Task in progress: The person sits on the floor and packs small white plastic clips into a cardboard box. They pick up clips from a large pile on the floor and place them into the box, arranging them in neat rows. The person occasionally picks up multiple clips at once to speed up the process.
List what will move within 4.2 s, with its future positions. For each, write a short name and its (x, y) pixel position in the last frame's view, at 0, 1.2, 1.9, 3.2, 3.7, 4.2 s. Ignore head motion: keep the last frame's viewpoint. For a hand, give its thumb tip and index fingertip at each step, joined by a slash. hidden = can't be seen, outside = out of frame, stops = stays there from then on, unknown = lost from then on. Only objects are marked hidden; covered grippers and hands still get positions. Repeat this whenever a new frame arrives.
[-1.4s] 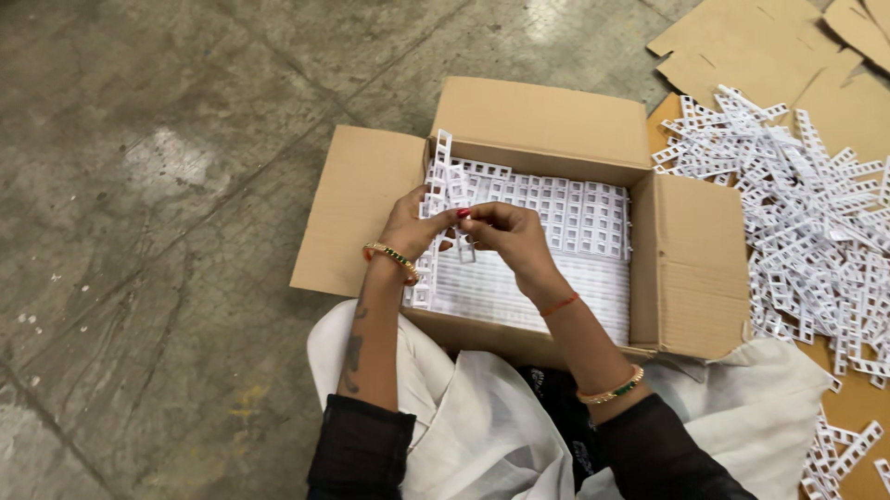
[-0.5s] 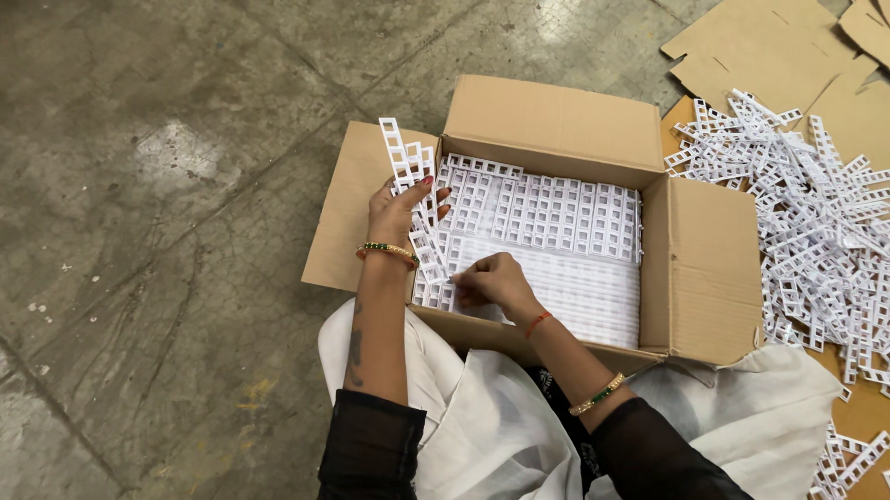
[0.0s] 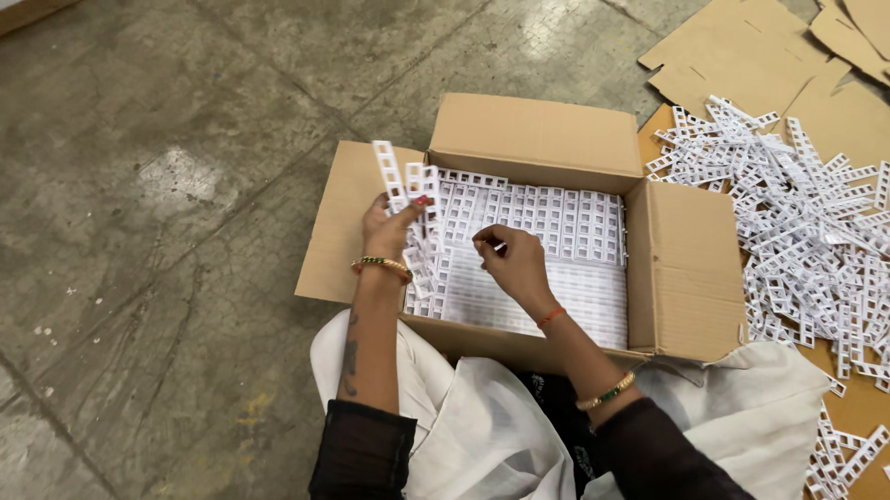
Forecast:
bunch of white plastic clips: (414, 215) (397, 201) (399, 204) (408, 200) (402, 210) (443, 224)
white plastic clip strip: (473, 179) (472, 163) (480, 217) (484, 215) (484, 215) hidden
white plastic clip strip: hidden hidden hidden (475, 262) (453, 282) hidden
left hand: (422, 202)/(412, 190) (398, 184)/(385, 174) (401, 186)/(389, 176) (423, 193)/(413, 184) (412, 190)/(408, 184) (460, 211)/(454, 202)
right hand: (479, 244)/(477, 244) (486, 181)/(486, 178) (485, 218)/(486, 218) (483, 249)/(482, 250) (461, 275)/(463, 279) (475, 231)/(477, 224)

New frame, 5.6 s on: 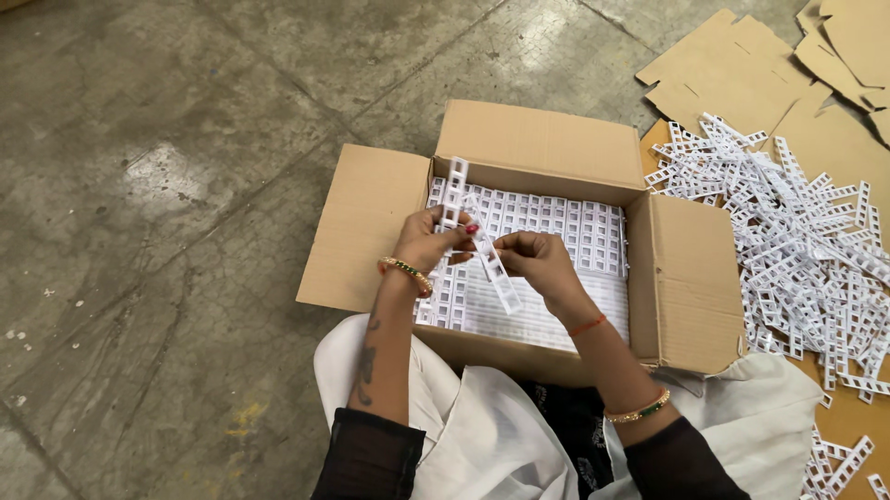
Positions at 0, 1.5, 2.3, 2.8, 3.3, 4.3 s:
bunch of white plastic clips: (453, 222) (435, 218) (431, 210) (427, 210) (461, 244) (450, 245)
white plastic clip strip: (494, 269) (478, 297) (478, 297) (478, 297) hidden hidden
white plastic clip strip: hidden (476, 261) (512, 277) (490, 299) stops
white plastic clip strip: hidden hidden hidden hidden (464, 209) (530, 276)
left hand: (468, 226)/(464, 220) (453, 225)/(447, 222) (446, 208)/(453, 214) (433, 196)/(446, 201) (463, 215)/(482, 217) (467, 221)/(465, 207)
right hand: (500, 254)/(494, 250) (514, 267)/(510, 261) (518, 276)/(515, 276) (497, 302)/(496, 307) (512, 263)/(510, 254) (535, 272)/(533, 267)

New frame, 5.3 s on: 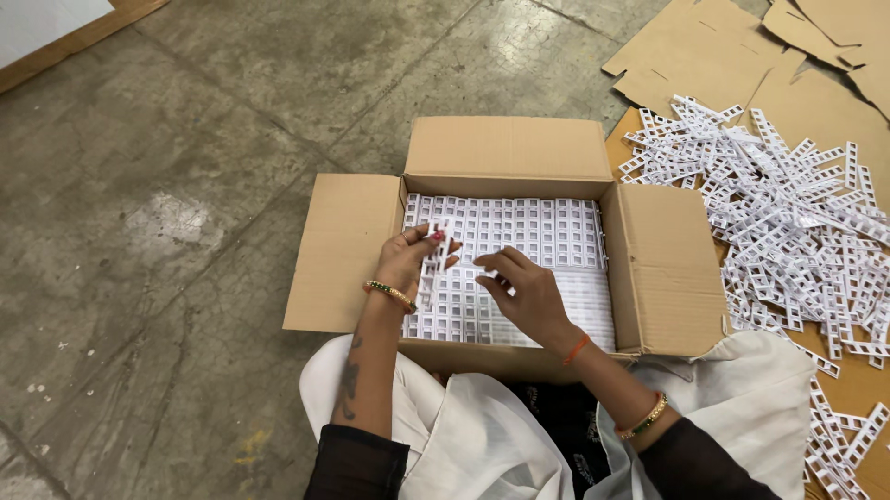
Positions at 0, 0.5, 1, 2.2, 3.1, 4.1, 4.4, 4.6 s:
bunch of white plastic clips: (435, 258) (450, 265) (457, 264) (463, 260) hidden hidden hidden hidden
white plastic clip strip: hidden hidden hidden (463, 260) (509, 309) (497, 311) stops
left hand: (437, 235)/(440, 229) (453, 243)/(451, 238) (454, 236)/(454, 231) (453, 240)/(453, 237) (442, 232)/(443, 233) (414, 244)/(414, 243) (398, 257)/(397, 258) (401, 259)/(399, 260)
right hand: (478, 281)/(477, 267) (473, 268)/(466, 261) (472, 267)/(469, 264) (491, 266)/(488, 260) (518, 309)/(517, 309) (772, 293)/(828, 287) (717, 267)/(795, 255) (712, 278)/(783, 254)

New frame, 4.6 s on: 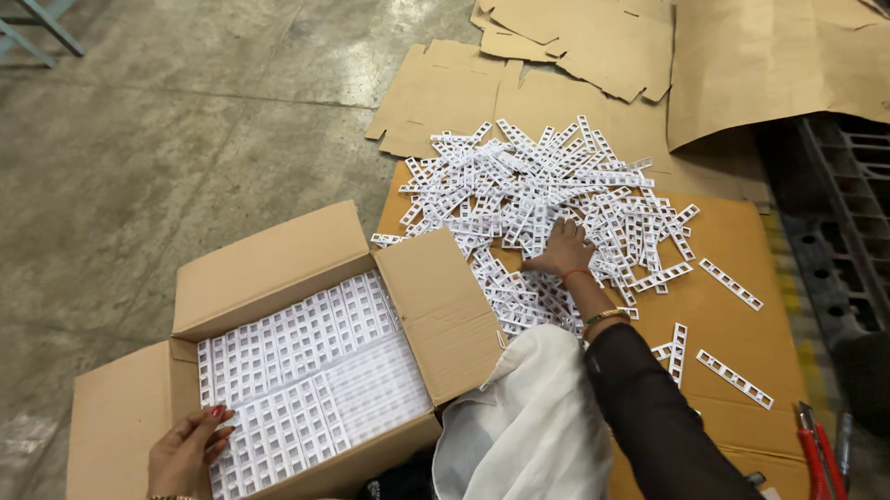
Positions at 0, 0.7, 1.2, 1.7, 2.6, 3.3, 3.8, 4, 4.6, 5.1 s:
bunch of white plastic clips: (545, 236) (535, 225) (536, 211) (635, 236) (549, 272) (567, 252) (552, 285) (554, 280) (584, 263) (573, 284)
left hand: (215, 412)/(219, 411) (230, 410)/(237, 407) (232, 405)/(237, 405) (256, 366)/(261, 360) (530, 236)/(531, 243) (552, 257)/(560, 257) (563, 263)/(556, 256) (565, 256)/(557, 249) (616, 283)/(610, 266) (591, 294)/(597, 279)
right hand: (521, 267)/(563, 219) (538, 259)/(554, 232) (553, 245)/(566, 233) (637, 232)/(630, 226) (560, 307)/(555, 295) (571, 263)/(566, 266) (608, 272)/(592, 251) (650, 285)/(611, 269) (633, 270)/(612, 253) (622, 263)/(621, 249)

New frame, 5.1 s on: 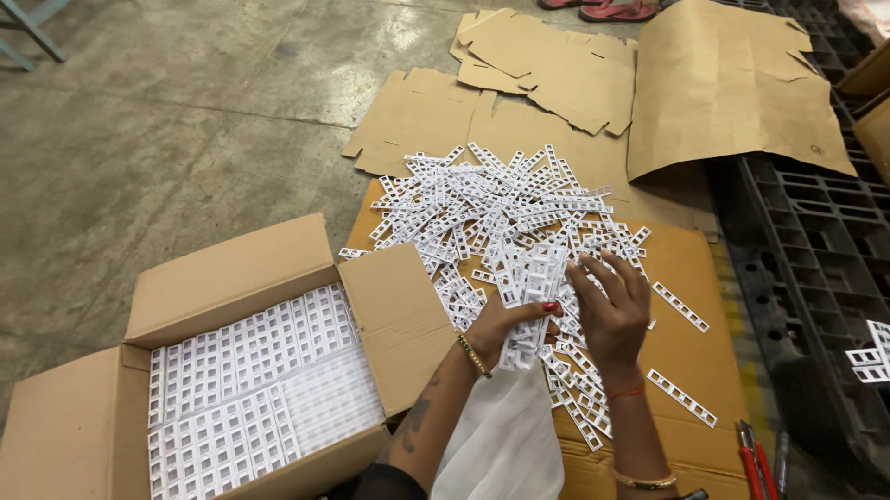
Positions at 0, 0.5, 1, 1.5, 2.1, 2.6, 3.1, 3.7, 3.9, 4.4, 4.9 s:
bunch of white plastic clips: (530, 299) (521, 296) (537, 308) (533, 307) (542, 329) (515, 309) (482, 293) (481, 291) (478, 292) (471, 299) (395, 321)
white plastic clip strip: hidden hidden (590, 276) (654, 244) (615, 244) (506, 353) (525, 334) (509, 304) (512, 300) (522, 301) (437, 334)
left hand: (545, 308)/(553, 294) (533, 308)/(545, 295) (542, 338)/(554, 315) (544, 335)/(549, 322) (557, 353)/(559, 328) (523, 284)/(540, 301) (496, 277)/(497, 276) (491, 274)/(485, 265) (495, 274)/(489, 267) (501, 287)/(490, 277) (432, 317)/(424, 306)
right hand: (574, 279)/(572, 266) (567, 293)/(576, 281) (613, 279)/(615, 266) (651, 271)/(656, 260) (601, 272)/(595, 264) (537, 330)/(527, 315) (551, 330)/(545, 309) (516, 325)/(520, 309) (513, 325)/(519, 310) (526, 320)/(535, 294) (447, 336)/(445, 319)

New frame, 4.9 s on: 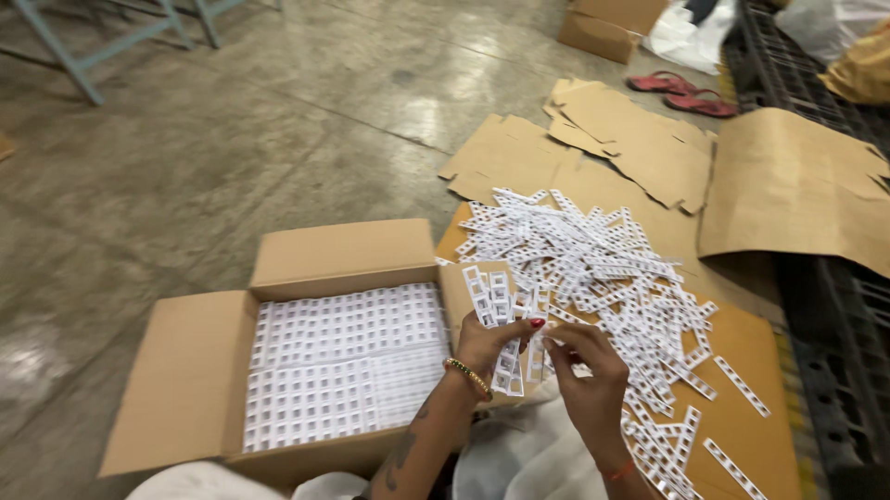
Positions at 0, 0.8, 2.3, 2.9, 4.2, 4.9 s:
bunch of white plastic clips: (498, 322) (328, 339) (337, 340) (326, 348) (357, 356) (346, 359)
white plastic clip strip: (537, 340) (379, 362) hidden hidden hidden hidden
white plastic clip strip: hidden hidden (360, 356) (400, 347) hidden hidden
left hand: (534, 325)/(525, 315) (367, 340)/(355, 332) (352, 336)/(358, 329) (339, 336)/(342, 334) (372, 352)/(368, 345) (356, 341)/(368, 340)
right hand: (548, 344)/(550, 328) (388, 336)/(385, 335) (378, 350)/(379, 345) (401, 355)/(402, 356) (374, 359)/(375, 356) (380, 367)/(353, 349)

